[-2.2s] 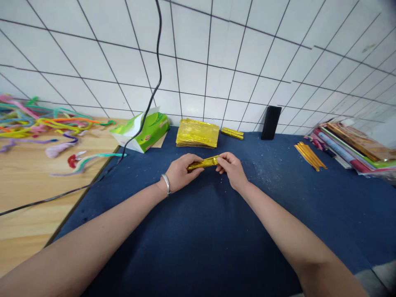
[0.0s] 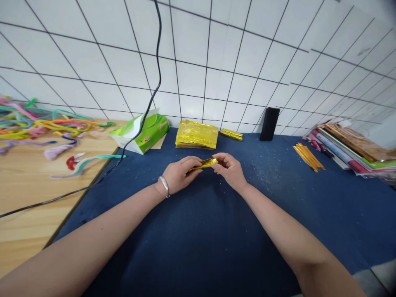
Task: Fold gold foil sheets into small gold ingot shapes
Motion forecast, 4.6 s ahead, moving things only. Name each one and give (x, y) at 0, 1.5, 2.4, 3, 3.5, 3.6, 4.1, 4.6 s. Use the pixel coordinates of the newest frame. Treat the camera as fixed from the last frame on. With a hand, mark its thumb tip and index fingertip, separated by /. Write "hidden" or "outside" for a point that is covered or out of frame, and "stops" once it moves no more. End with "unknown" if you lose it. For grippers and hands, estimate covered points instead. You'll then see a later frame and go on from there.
folded gold foil strip: (205, 163) (206, 170) (204, 178) (204, 176) (203, 175) (204, 175) (205, 174) (201, 174)
left hand: (200, 171)/(201, 166) (199, 173)/(204, 166) (203, 181)/(200, 176) (202, 181)/(200, 174) (204, 182)/(201, 174) (203, 180)/(202, 174) (202, 176)/(202, 176) (199, 178)/(200, 171)
right hand: (214, 166)/(214, 157) (216, 169)/(208, 167) (212, 174)/(203, 172) (213, 173)/(205, 172) stops

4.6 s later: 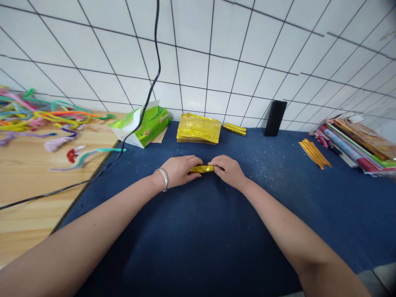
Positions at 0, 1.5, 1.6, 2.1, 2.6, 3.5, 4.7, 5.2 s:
folded gold foil strip: (203, 169) (199, 169) (198, 168) (201, 166) (199, 166) stops
left hand: (200, 174)/(202, 166) (197, 175)/(201, 164) (194, 175)/(198, 163) (191, 169)/(199, 163) (191, 170)/(196, 163) (193, 169)/(193, 165) (189, 171)/(190, 162) (187, 171)/(189, 162)
right hand: (215, 166)/(208, 166) (209, 172)/(205, 166) (210, 171)/(206, 166) (210, 169)/(207, 163) (210, 171)/(207, 165) (208, 171)/(208, 165) (210, 171)/(206, 162) (212, 169)/(209, 164)

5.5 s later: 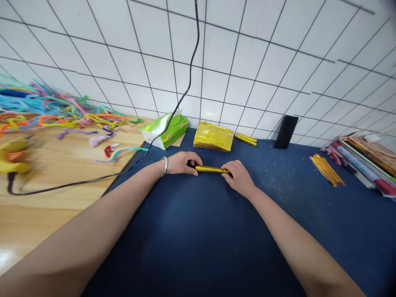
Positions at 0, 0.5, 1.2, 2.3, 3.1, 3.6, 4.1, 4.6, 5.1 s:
left hand: (197, 174)/(201, 165) (198, 170)/(199, 164) (200, 171)/(199, 166) (199, 170)/(199, 165) (207, 175)/(205, 172) (204, 170)/(202, 167) stops

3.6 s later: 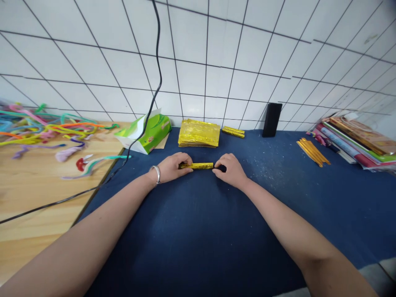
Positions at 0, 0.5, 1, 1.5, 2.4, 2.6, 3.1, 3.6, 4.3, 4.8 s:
folded gold foil strip: (200, 166) (201, 166) (200, 168) (200, 169) (200, 169) (200, 170) (201, 172) (198, 171) (204, 164) (210, 154)
left hand: (192, 170)/(190, 166) (193, 170)/(193, 166) (192, 172)/(193, 167) (193, 171)/(194, 167) (193, 173)/(192, 171) (194, 174)/(192, 172) (201, 177)/(203, 172) (205, 177)/(203, 174) (206, 171)/(200, 158) (200, 161)/(196, 155)
right hand: (216, 170)/(217, 168) (214, 169)/(214, 167) (216, 172)/(216, 170) (213, 170)/(212, 167) (211, 173)/(209, 169) (210, 174)/(210, 169) (206, 177)/(204, 170) (205, 177)/(205, 172) (213, 163)/(212, 165) (226, 153)/(223, 155)

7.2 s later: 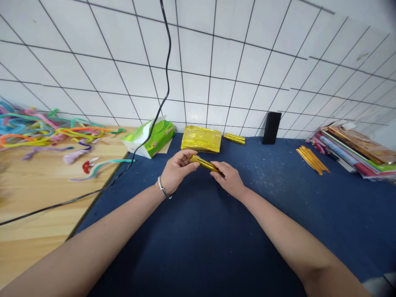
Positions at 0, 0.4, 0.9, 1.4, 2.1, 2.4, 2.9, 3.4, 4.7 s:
folded gold foil strip: (206, 164) (210, 174) (225, 155) (235, 142) stops
gold foil sheet with brown back: hidden hidden hidden hidden hidden (202, 138) (202, 138) (199, 137) (212, 143)
left hand: (199, 165)/(196, 154) (209, 180)/(213, 169) (210, 177)/(210, 161) (209, 174)/(208, 164) (209, 174)/(210, 166) (209, 174)/(210, 167) (209, 173)/(211, 169) (209, 174)/(212, 172) (182, 151)/(185, 146)
right hand: (214, 173)/(210, 162) (212, 178)/(205, 171) (219, 165)/(217, 160) (233, 144)/(229, 147) (226, 144)/(225, 145) (215, 147)/(220, 149) (222, 144)/(223, 146) (210, 146)/(211, 137) (231, 146)/(225, 141)

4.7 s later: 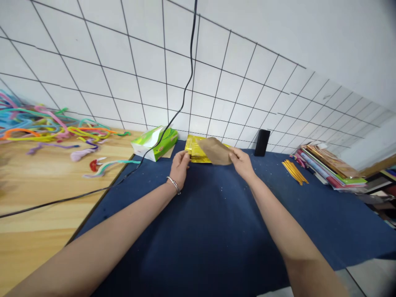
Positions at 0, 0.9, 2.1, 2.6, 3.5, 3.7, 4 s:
gold foil sheet with brown back: (215, 151) (200, 185) (198, 186) (202, 184) (206, 183) stops
left hand: (188, 156)/(190, 153) (181, 185)/(186, 179) (179, 185)/(185, 176) (186, 186)/(186, 185) (194, 177)/(196, 179) (192, 178)/(192, 182) (195, 179)/(192, 181)
right hand: (231, 155)/(226, 150) (217, 174)/(210, 166) (217, 187)/(214, 184) (218, 185)/(218, 183) (221, 182)/(221, 184) stops

